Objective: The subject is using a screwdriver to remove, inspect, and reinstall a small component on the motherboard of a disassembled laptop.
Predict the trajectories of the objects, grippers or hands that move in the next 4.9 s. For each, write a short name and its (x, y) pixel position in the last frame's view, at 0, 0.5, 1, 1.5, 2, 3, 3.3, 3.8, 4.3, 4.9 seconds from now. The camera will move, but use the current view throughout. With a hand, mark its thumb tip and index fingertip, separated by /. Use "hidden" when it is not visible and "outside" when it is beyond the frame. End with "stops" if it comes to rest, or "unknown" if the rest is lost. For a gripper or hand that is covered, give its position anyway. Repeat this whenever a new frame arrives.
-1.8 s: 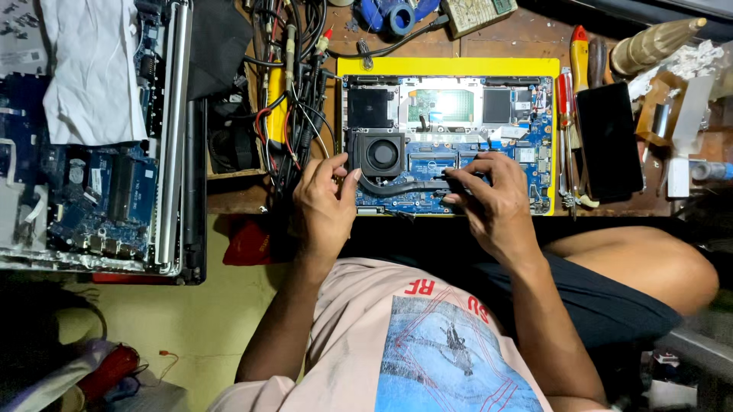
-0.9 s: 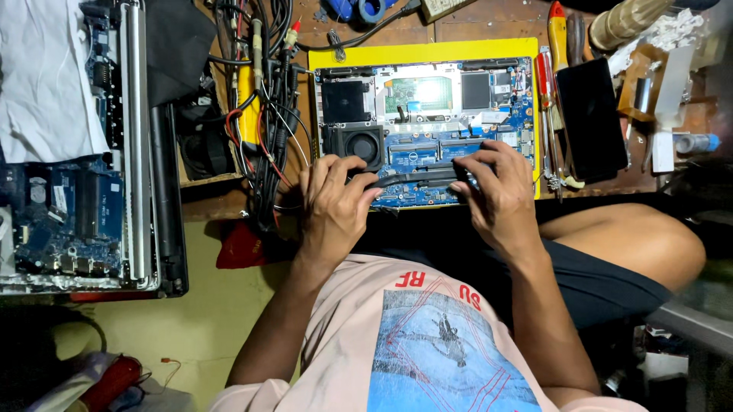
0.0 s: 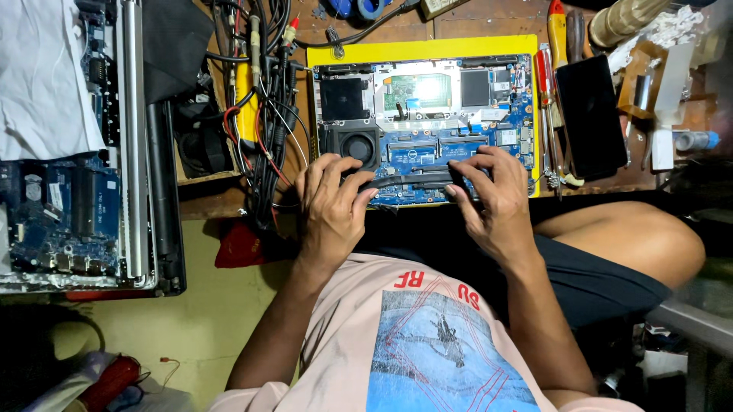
red-handled screwdriver: (547, 108) (547, 108) (547, 108) (552, 112) (550, 107) (626, 83) (654, 98) (475, 135) (466, 136) (553, 113)
left hand: (377, 188)/(370, 178) (404, 186)/(403, 175) (434, 190)/(430, 176) (449, 191)/(442, 168) (449, 189)/(442, 170) (448, 189)/(440, 168) (445, 189)/(438, 166) (362, 152)/(356, 127) (360, 151)/(354, 128) (397, 161)/(394, 140)
right hand: (447, 185)/(452, 163) (450, 189)/(459, 163) (559, 174)/(573, 170) (549, 175)/(563, 169) (550, 165)/(554, 168) (602, 150)/(583, 135) (601, 159)/(579, 139) (457, 190)/(481, 186) (455, 185)/(473, 186) (538, 168)/(512, 177)

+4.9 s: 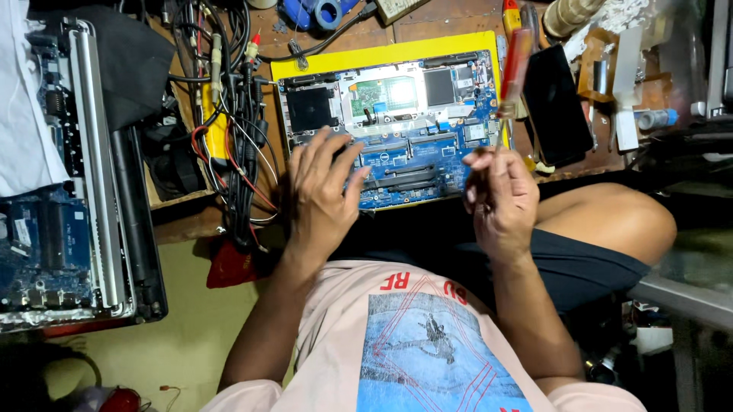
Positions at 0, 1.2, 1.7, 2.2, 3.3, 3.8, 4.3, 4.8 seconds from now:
red-handled screwdriver: (506, 105) (539, 137) (523, 143) (479, 142) (499, 132) (505, 126) (489, 130) (513, 146)
left hand: (366, 165)/(361, 145) (425, 200)/(423, 180) (425, 201)/(424, 181) (452, 150)/(447, 156) (469, 152)/(475, 159) (463, 150)/(474, 139) (461, 144)/(467, 153) (413, 155)/(422, 134)
right hand: (501, 160)/(478, 170) (481, 146)/(483, 147) (470, 152)/(475, 152) (452, 145)/(466, 157) (471, 132)/(526, 125) (478, 118)/(521, 113) (480, 131)/(493, 111) (497, 137)/(621, 104)

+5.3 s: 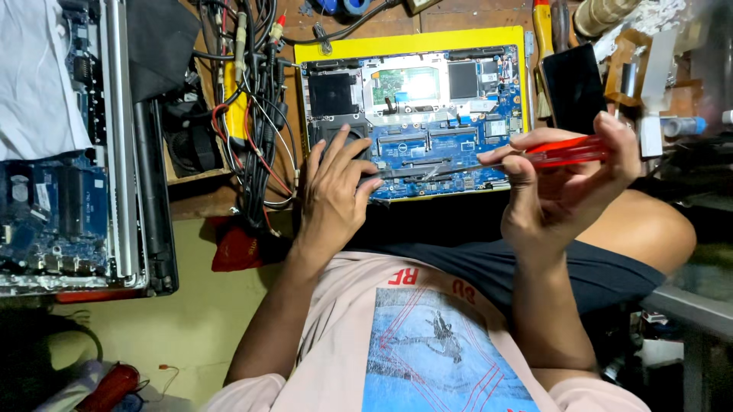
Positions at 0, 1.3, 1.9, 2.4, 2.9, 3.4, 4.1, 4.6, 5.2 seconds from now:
red-handled screwdriver: (521, 159) (447, 149) (439, 149) (445, 164) (427, 161) (440, 161) (420, 158) (473, 173) (460, 134)
left hand: (377, 178)/(372, 174) (405, 164)/(428, 171) (419, 169)/(431, 169) (401, 180)/(427, 175) (409, 178)/(429, 165) (406, 171)/(434, 161) (425, 172)/(423, 180) (411, 176)/(432, 184) (414, 147)/(426, 173)
right hand: (523, 146)/(602, 126) (438, 164)/(446, 130) (431, 158)/(449, 138) (428, 172)/(430, 147) (422, 175)/(416, 142) (420, 172)/(439, 147) (411, 187)/(416, 132) (456, 185)/(452, 165) (450, 129)/(438, 136)

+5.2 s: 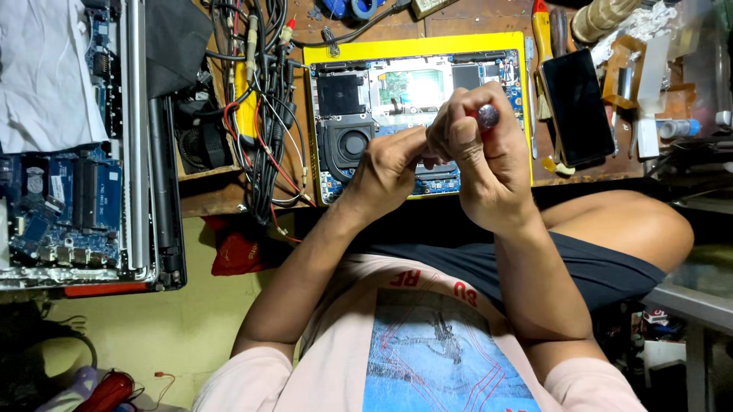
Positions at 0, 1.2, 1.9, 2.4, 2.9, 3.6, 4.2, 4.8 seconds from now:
red-handled screwdriver: (474, 124) (458, 128) (448, 119) (460, 123) (455, 121) (573, 159) (666, 200) (673, 199)
left hand: (424, 142)/(436, 167) (415, 147)/(444, 146) (434, 147)/(437, 135) (434, 142)/(442, 146) (426, 138)/(439, 144) (360, 132)/(370, 110) (374, 127)/(379, 108) (375, 130)/(380, 110)
right hand: (465, 118)/(452, 126) (436, 143)/(440, 76) (431, 121)/(471, 106) (434, 134)/(474, 107) (434, 129)/(470, 116) (650, 116)/(626, 100) (696, 121)/(666, 108) (709, 123)/(674, 110)

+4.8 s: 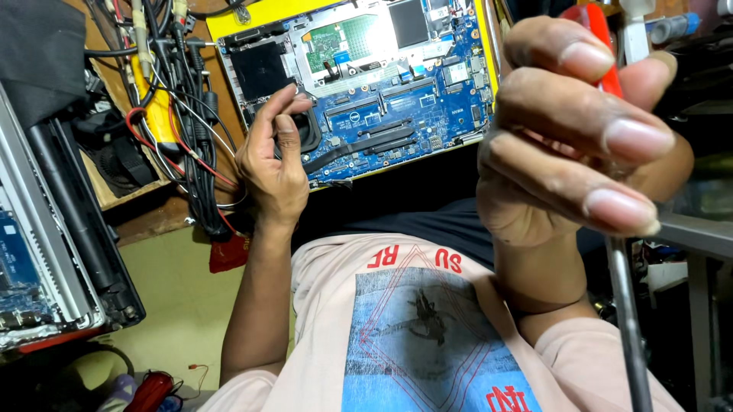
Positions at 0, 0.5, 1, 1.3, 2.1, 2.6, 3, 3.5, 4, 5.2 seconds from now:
red-handled screwdriver: (613, 195) (580, 124) (511, 103) (500, 105) (485, 120) (482, 121) (478, 118) (476, 128) (465, 111) (536, 118)
left hand: (284, 118)/(291, 88) (301, 122)/(306, 93) (388, 162)/(426, 131) (393, 160)/(426, 128) (442, 133)/(458, 135) (425, 141)/(455, 136) (429, 141)/(450, 134) (458, 159)/(455, 135) (436, 134)/(458, 132) (440, 166)/(430, 117)
right hand: (661, 68)/(601, 62) (687, 60)/(627, 35) (516, 108)/(538, 70) (497, 110)/(518, 74) (440, 142)/(480, 67) (464, 143)/(464, 45) (444, 147)/(445, 83) (444, 170)/(451, 84) (452, 148)/(460, 84) (510, 119)/(524, 113)

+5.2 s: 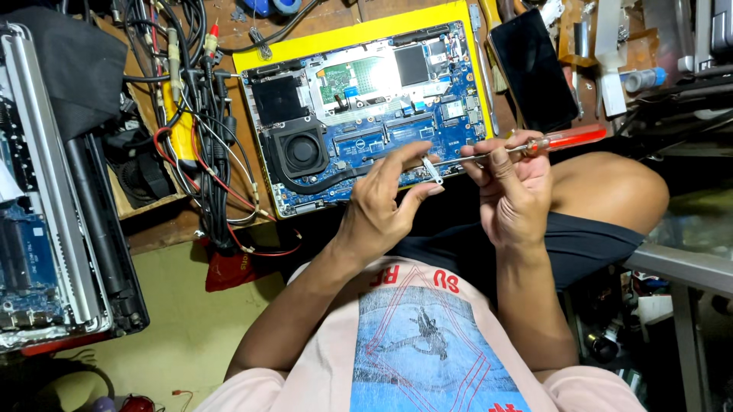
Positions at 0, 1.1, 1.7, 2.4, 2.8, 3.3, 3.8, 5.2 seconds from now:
red-handled screwdriver: (525, 148) (357, 179) (337, 181) (314, 174) (455, 102) (441, 119) (445, 122) (446, 131)
left hand: (438, 186)/(430, 142) (312, 209)/(307, 203) (310, 209)/(307, 206) (322, 197)/(309, 200) (317, 192)/(290, 162) (363, 197)/(357, 175) (356, 189)/(355, 180) (354, 190)/(346, 179)
right hand: (501, 147)/(514, 143) (356, 205)/(360, 184) (332, 205)/(340, 187) (312, 193)/(316, 180) (449, 107)/(429, 102) (434, 128)/(426, 112) (431, 130)/(424, 119) (429, 132)/(428, 129)

